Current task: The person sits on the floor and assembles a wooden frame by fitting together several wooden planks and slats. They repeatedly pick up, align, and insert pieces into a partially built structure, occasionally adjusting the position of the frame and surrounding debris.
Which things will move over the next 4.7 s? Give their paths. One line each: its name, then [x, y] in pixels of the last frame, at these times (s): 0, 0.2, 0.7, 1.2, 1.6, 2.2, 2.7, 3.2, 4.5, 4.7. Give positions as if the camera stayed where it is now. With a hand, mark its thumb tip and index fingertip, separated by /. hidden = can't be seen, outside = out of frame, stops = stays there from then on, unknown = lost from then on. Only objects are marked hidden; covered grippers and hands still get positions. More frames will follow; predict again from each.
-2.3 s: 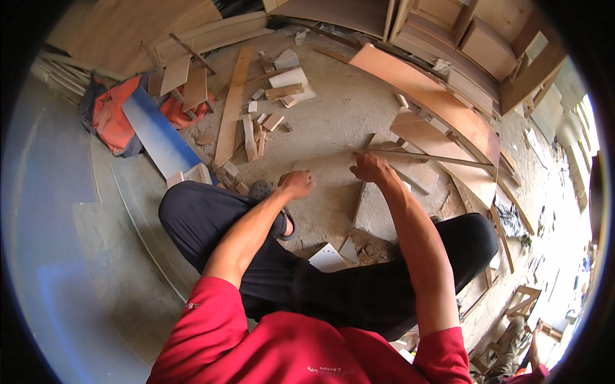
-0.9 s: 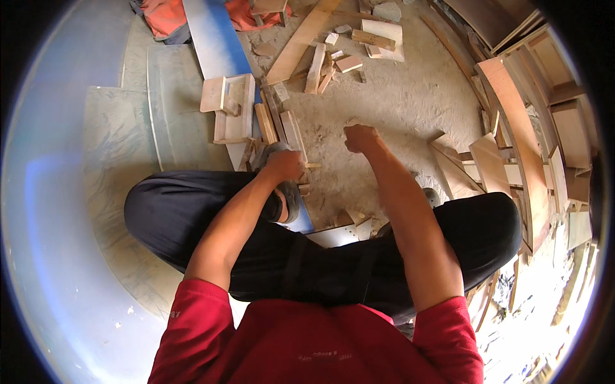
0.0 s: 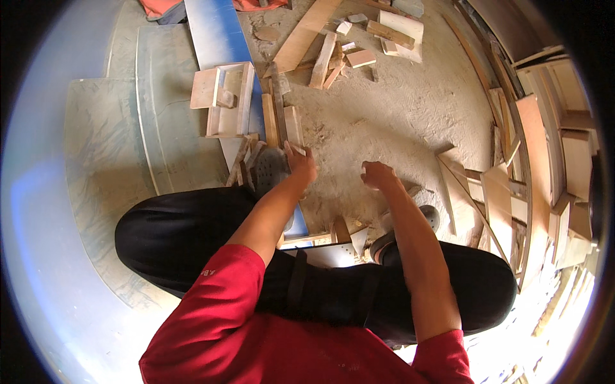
short wooden plank: [293, 126] [293, 126] [297, 131] [308, 137] [322, 144] [340, 152] [344, 151] [339, 152] [335, 158] [336, 158]
left hand: [313, 172]/[303, 148] [327, 172]/[310, 149] [315, 165]/[307, 147] [317, 148]/[308, 139] [332, 149]/[321, 150] [312, 130]/[305, 134] [226, 90]/[215, 94] [208, 85]/[202, 93] [250, 162]/[249, 143] [247, 157]/[244, 141]
right hand: [363, 176]/[365, 168] [360, 175]/[362, 167] [363, 178]/[365, 170] [347, 164]/[355, 161] [336, 149]/[344, 155] [353, 159]/[360, 156] [362, 167]/[367, 159] [356, 170]/[363, 163] [352, 175]/[360, 168] [351, 175]/[359, 168]

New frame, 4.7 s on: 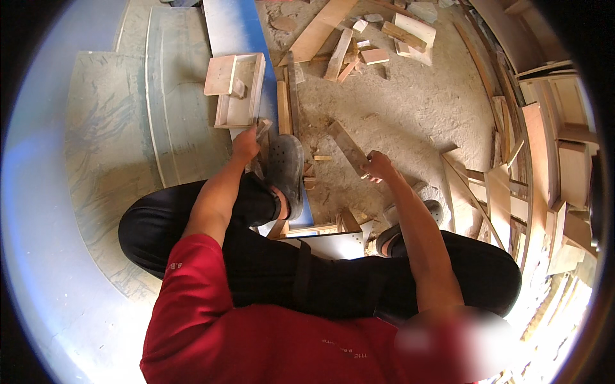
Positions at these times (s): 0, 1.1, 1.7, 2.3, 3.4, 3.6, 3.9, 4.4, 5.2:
short wooden plank: [349, 149] [347, 143] [361, 144] [352, 136] [441, 223] [439, 247] [426, 286] [403, 272] [397, 300]
left hand: [256, 144]/[254, 127] [273, 121]/[265, 110] [365, 112]/[354, 106] [358, 160]/[375, 152] [473, 210]/[463, 228] [474, 246]/[458, 263] [456, 302]/[441, 304] [421, 298]/[416, 294] [397, 308]/[398, 287]
right hand: [361, 167]/[368, 161] [364, 159]/[363, 149] [386, 171]/[386, 163] [397, 202]/[397, 198] [478, 226]/[472, 219] [476, 260]/[469, 255] [452, 307]/[449, 302] [424, 293]/[418, 289] [396, 314]/[388, 309]

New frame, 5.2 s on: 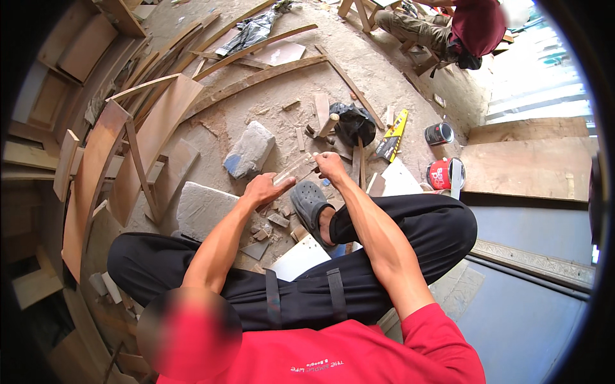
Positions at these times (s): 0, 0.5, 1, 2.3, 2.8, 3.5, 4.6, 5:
short wooden plank: [294, 172] [302, 185] [317, 176] [377, 191] [393, 172] hidden hidden hidden
large wooden shelf frame with orange plank: [92, 182] [92, 182] [92, 182] [92, 182] [92, 182] [95, 175] [80, 206] [74, 228]
left hand: [294, 181]/[278, 186] [297, 188]/[280, 187] [311, 177]/[293, 178] [302, 133]/[304, 137] [285, 126]/[287, 129] [80, 202]/[95, 190] [75, 258]/[74, 257] [71, 282]/[73, 279]
right hand: [313, 153]/[314, 163] [314, 172]/[331, 188] [326, 163]/[347, 175] [371, 188]/[371, 187] [373, 169]/[387, 168] [161, 109]/[172, 87] [99, 126]/[122, 131] [85, 170]/[99, 169]

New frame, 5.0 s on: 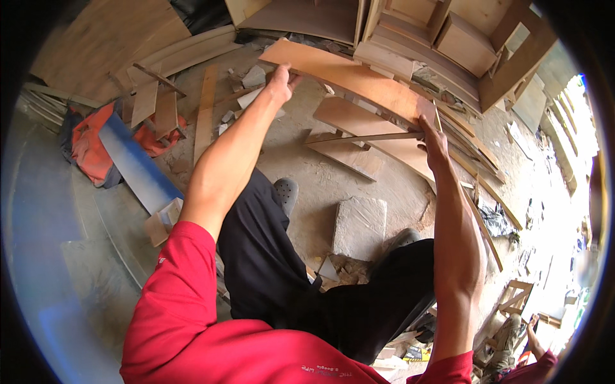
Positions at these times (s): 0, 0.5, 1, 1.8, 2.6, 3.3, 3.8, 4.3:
large wooden shelf frame with orange plank: [356, 81] [347, 80] [331, 35] [279, 13] stops
small wooden frame with two planks and dark slats: [156, 106] [156, 106] [156, 106] [163, 98] [153, 91] [349, 142] [381, 168] [378, 171]
left hand: [292, 61]/[292, 63] [299, 87]/[286, 84] [253, 114]/[244, 107] [156, 115]/[164, 121] [115, 89]/[118, 88] [263, 77]/[270, 84] [337, 111]/[345, 119] [334, 113]/[341, 125]
right hand: [424, 117]/[417, 126] [423, 105]/[414, 108] [394, 60]/[387, 63] [318, 15]/[312, 18] [398, 137]/[399, 135] [406, 205]/[432, 176] [403, 216]/[413, 211] [399, 212]/[406, 211]

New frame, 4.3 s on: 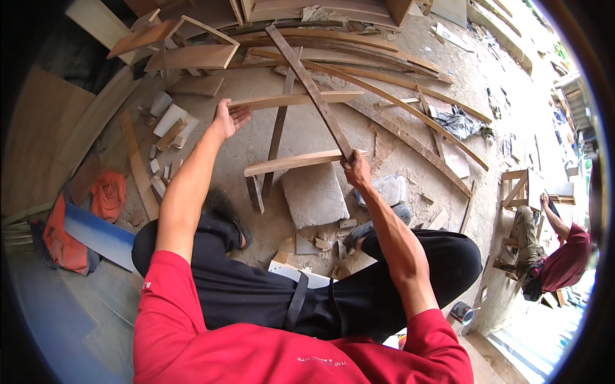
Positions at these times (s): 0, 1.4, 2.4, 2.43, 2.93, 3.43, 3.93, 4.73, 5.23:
small wooden frame with two planks and dark slats: [300, 130] [296, 131] [287, 157] [285, 157] [287, 160] [290, 159] [290, 159] [294, 152] [292, 150]
square concrete block: [314, 194] [318, 199] [319, 221] stops
left hand: [231, 98]/[244, 105] [323, 196]/[303, 165] [280, 193]/[275, 192] [279, 194]/[275, 193] [293, 208]/[291, 205] [289, 198]/[286, 195] [271, 197]/[260, 184] [248, 192]/[236, 191] [252, 189]/[228, 191]
right hand: [343, 159]/[351, 154] [344, 162]/[347, 157] [353, 197]/[367, 181] [357, 200]/[371, 185] [356, 224]/[367, 217] [342, 210]/[354, 205] [348, 203]/[367, 191] [352, 196]/[359, 190] [356, 199]/[353, 196]

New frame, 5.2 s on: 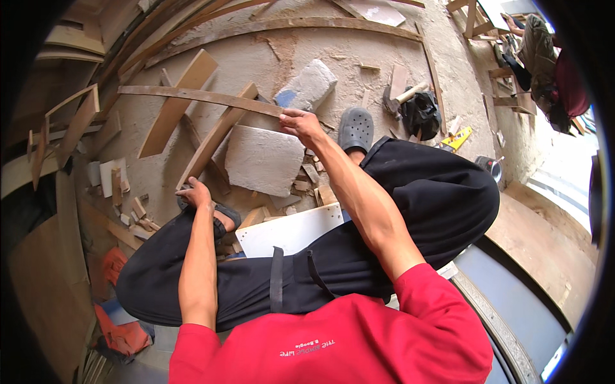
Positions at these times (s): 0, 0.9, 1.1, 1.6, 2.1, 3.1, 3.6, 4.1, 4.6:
left hand: [191, 176]/[177, 194] [209, 174]/[190, 172] [197, 179]/[190, 174] [191, 181]/[189, 176] [193, 181]/[190, 176] [250, 110]/[251, 126] [302, 153]/[298, 130] [296, 160]/[297, 135] [298, 160]/[299, 137]
right hand: [282, 115]/[281, 113] [285, 110]/[289, 101] [287, 108]/[290, 102] [289, 103]/[289, 104] [289, 102]/[290, 103] [360, 108]/[363, 117] [359, 133]/[366, 132] [358, 131]/[363, 132] [433, 123]/[442, 123]

